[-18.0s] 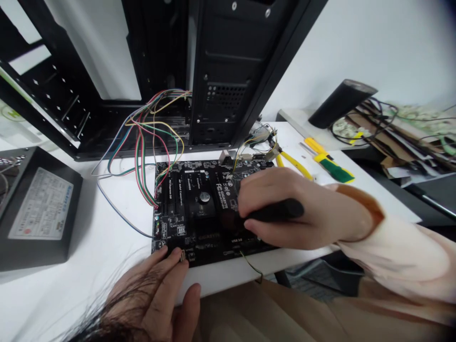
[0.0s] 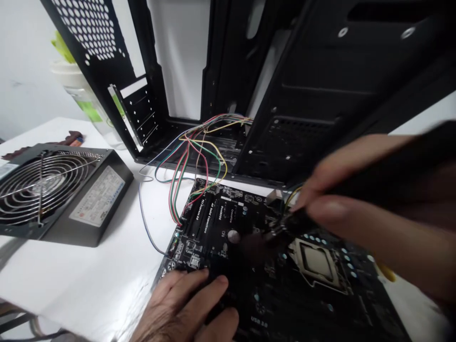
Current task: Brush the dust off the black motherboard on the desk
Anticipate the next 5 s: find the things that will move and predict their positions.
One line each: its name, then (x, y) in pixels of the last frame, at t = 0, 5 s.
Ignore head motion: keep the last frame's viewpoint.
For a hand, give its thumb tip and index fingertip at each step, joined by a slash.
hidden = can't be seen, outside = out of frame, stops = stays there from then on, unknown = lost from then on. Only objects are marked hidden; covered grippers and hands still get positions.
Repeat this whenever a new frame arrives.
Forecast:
black dusting brush: (342, 195) (446, 257)
right hand: (309, 195)/(308, 196) (430, 241)/(395, 199)

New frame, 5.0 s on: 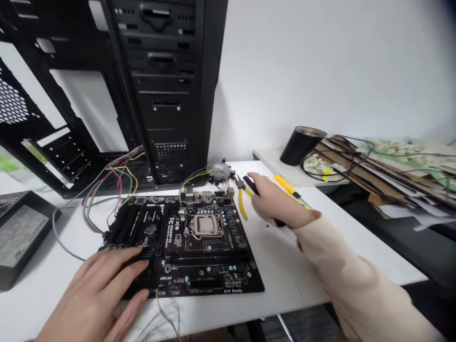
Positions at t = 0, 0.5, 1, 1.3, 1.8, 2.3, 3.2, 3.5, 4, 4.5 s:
black dusting brush: (262, 199) (259, 203) (256, 205) (257, 193) (259, 174) (247, 216) (225, 232) stops
metal CPU socket cover with lever: (206, 226) (206, 226) (206, 226) (206, 226) (206, 226) (206, 226) (181, 221) (188, 222) stops
yellow-handled pliers: (242, 196) (242, 196) (242, 196) (243, 190) (243, 179) (238, 182) stops
left hand: (143, 288)/(147, 264) (173, 261)/(183, 236) (166, 253)/(173, 228) (160, 250)/(167, 225) (162, 251)/(165, 225) (162, 250)/(166, 227) (147, 240)/(159, 227) (148, 244)/(161, 229) (152, 244)/(163, 233) (152, 244)/(163, 232)
right hand: (258, 194)/(245, 177) (250, 197)/(236, 188) (250, 195)/(240, 184) (253, 187)/(243, 181) (256, 176)/(249, 166) (238, 204)/(231, 202) (174, 248)/(173, 250) (198, 226)/(194, 230) (186, 256)/(182, 240) (192, 229)/(187, 210)

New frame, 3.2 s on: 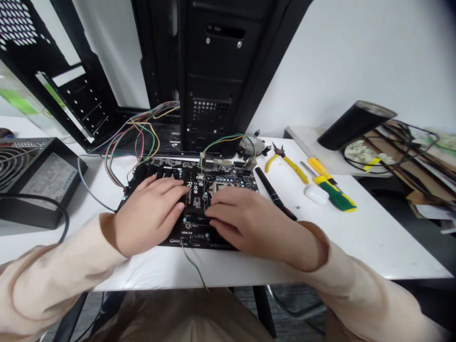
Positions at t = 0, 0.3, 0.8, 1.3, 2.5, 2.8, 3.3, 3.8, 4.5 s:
square silver CPU chip: (224, 191) (224, 191) (224, 191) (224, 191) (224, 191) (225, 192) (231, 188) (262, 157) (272, 164)
metal CPU socket cover with lever: (218, 190) (221, 192) (219, 192) (224, 191) (244, 192) (245, 192) (248, 192) stops
right hand: (212, 215)/(207, 216) (233, 197)/(226, 201) (218, 224)/(212, 208) (232, 200)/(224, 180) (244, 181)/(241, 180) (222, 196)/(223, 192) (235, 187)/(240, 185) (261, 161)/(271, 159) (274, 164)/(279, 162)

